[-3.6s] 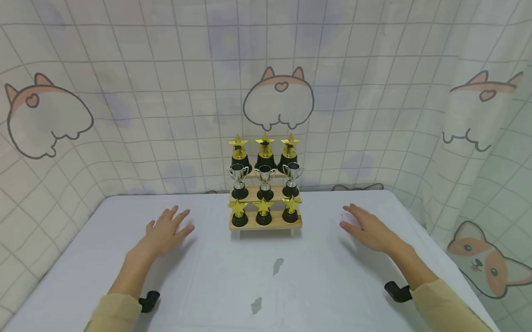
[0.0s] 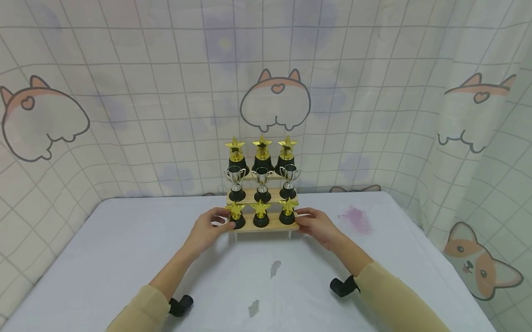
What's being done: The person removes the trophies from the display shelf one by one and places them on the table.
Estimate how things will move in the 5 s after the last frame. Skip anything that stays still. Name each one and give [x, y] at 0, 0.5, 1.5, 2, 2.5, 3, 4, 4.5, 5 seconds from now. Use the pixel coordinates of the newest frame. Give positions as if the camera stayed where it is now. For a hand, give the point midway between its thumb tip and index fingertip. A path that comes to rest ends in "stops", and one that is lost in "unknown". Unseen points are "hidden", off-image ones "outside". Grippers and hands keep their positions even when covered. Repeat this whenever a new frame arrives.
small gold star trophy: [237, 216] [237, 216] [234, 216] [233, 220] [240, 227] [248, 234] [262, 249] [277, 249] [285, 246]
left hand: [234, 216] [236, 215] [235, 218] [235, 221] [241, 228] [249, 235] [263, 248] [276, 250] [284, 247]

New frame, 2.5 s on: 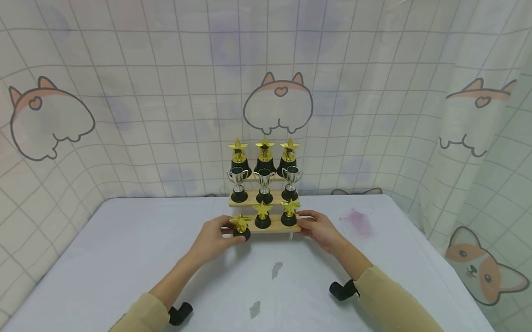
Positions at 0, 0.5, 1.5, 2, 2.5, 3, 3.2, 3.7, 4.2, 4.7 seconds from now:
small gold star trophy: [242, 228] [249, 235] [264, 249] [279, 250] [287, 247] stops
left hand: [243, 228] [251, 236] [265, 249] [278, 251] [286, 248] [288, 249] [288, 249] [289, 250] [286, 253] [276, 240]

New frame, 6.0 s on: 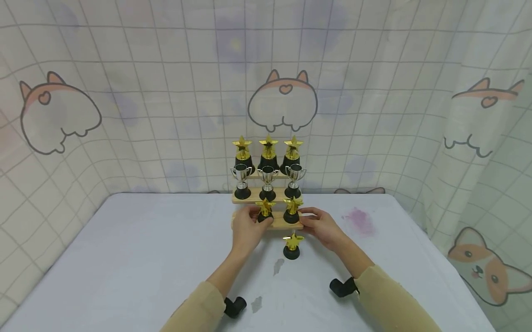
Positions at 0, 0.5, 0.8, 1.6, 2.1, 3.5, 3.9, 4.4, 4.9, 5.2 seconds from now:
small gold star trophy: [265, 210] [266, 210] [265, 211] [264, 213] [260, 220] [263, 239] [264, 240] [265, 240] [268, 247] [268, 247]
left hand: [266, 211] [266, 211] [266, 212] [265, 215] [262, 222] [264, 238] [264, 241] [264, 242] [260, 240] [259, 230]

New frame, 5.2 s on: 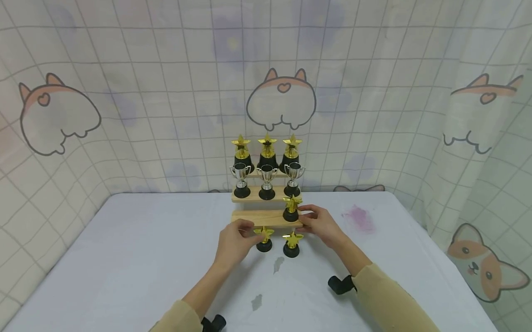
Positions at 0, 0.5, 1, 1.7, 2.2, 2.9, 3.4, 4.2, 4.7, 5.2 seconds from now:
small gold star trophy: [291, 208] [291, 208] [291, 208] [291, 208] [291, 208] [291, 209] [290, 207] [289, 208] [280, 204] [272, 202]
left hand: [259, 228] [270, 218] [281, 213] [288, 211] [289, 209] [289, 211] [290, 210] [289, 209] [280, 205] [271, 204]

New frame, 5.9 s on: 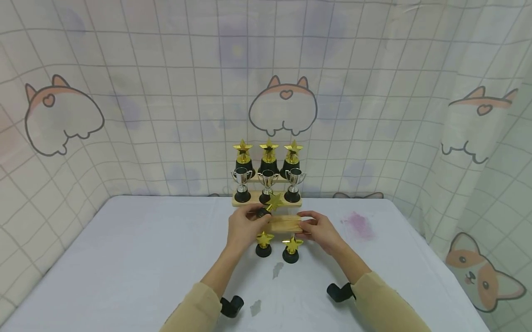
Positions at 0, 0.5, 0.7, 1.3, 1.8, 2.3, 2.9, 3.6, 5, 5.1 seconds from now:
small gold star trophy: [269, 207] [267, 209] [263, 212] [256, 213] [255, 214] [246, 218] [238, 228] [236, 246] stops
left hand: [267, 209] [264, 212] [261, 213] [256, 216] [255, 217] [247, 220] [239, 230] [239, 247] [239, 242] [240, 242]

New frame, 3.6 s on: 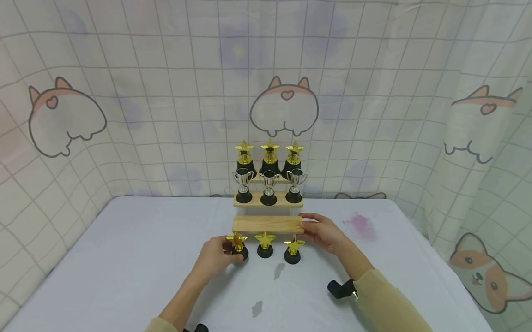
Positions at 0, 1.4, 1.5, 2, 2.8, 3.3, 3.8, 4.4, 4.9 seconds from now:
left hand: [241, 248] [241, 242] [241, 242] [240, 242] [235, 207] [240, 193] [246, 189] [247, 191] [247, 195]

